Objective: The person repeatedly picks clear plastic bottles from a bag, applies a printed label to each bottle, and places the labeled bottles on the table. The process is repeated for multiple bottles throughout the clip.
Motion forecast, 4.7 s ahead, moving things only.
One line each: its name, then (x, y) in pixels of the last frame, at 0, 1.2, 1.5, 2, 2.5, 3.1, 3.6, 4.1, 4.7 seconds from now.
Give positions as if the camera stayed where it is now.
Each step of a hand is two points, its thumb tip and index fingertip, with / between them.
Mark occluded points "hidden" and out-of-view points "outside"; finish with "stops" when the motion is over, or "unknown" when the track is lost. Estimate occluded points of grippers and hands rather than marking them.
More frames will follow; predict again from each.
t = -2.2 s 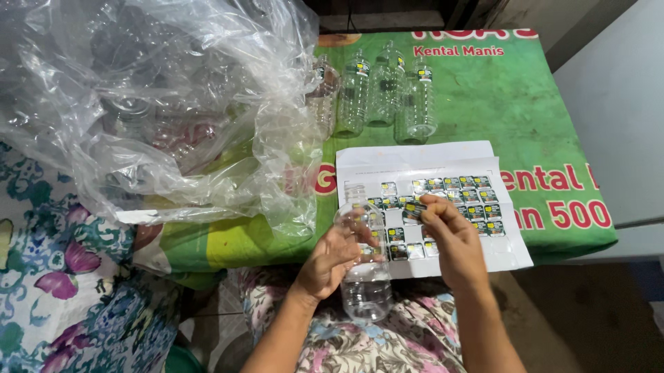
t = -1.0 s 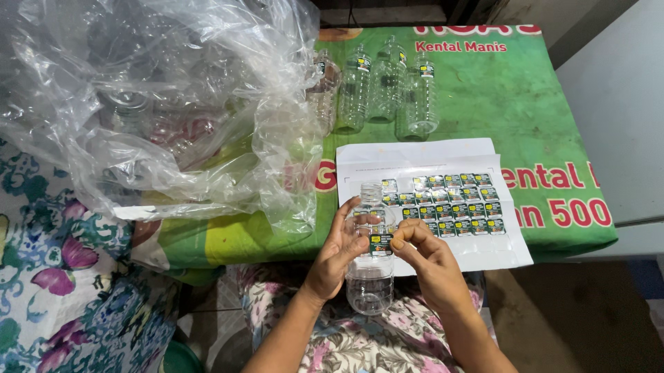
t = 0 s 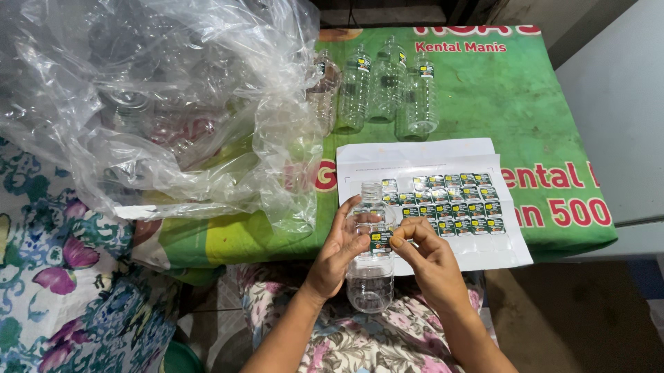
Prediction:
clear plastic bottle: (370, 252) (368, 252) (367, 253) (369, 255) (367, 255) (416, 174) (466, 95) (452, 95) (455, 99)
small printed sticker label: (381, 240) (378, 239) (376, 239) (377, 242) (372, 240) (419, 165) (469, 77) (457, 71) (458, 73)
left hand: (366, 240)/(361, 197) (361, 252)/(358, 199) (357, 250)/(356, 200) (358, 254)/(360, 201) (355, 249)/(357, 199) (362, 196)/(349, 164) (361, 197)/(351, 175) (363, 198)/(353, 177) (354, 203)/(351, 182)
right hand: (394, 243)/(393, 243) (402, 237)/(393, 240) (403, 235)/(401, 218) (394, 234)/(398, 221) (388, 253)/(396, 226) (405, 210)/(424, 169) (451, 117)/(486, 99) (447, 101)/(473, 98) (363, 187)/(372, 167)

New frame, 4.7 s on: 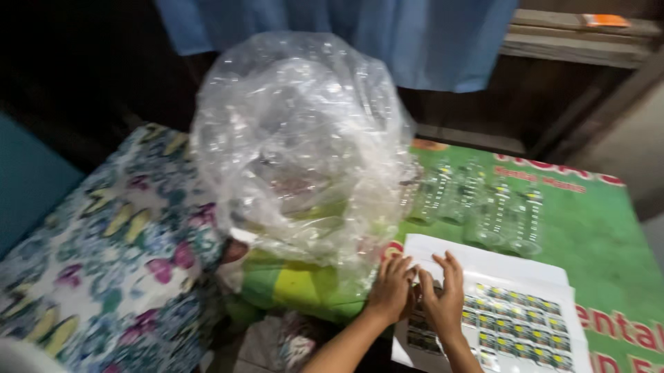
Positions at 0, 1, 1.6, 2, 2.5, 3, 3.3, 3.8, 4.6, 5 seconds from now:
clear plastic bottle: hidden hidden hidden (293, 193) (377, 243) (435, 276) (438, 284) (444, 290) (409, 276) (405, 275)
left hand: (413, 287)/(414, 267) (298, 212)/(292, 196) (291, 187)/(272, 155) (315, 225)/(302, 196) (390, 262)/(359, 223) (425, 282)/(434, 247) (442, 282)/(432, 250) (439, 285)/(433, 253) (408, 256)/(413, 257) (401, 252)/(409, 255)
right hand: (425, 273)/(438, 258) (322, 214)/(317, 202) (299, 184)/(303, 165) (327, 190)/(315, 193) (378, 279)/(398, 232) (428, 309)/(459, 268) (427, 318)/(466, 282) (425, 319)/(466, 288) (471, 290)/(475, 279) (483, 301)/(484, 292)

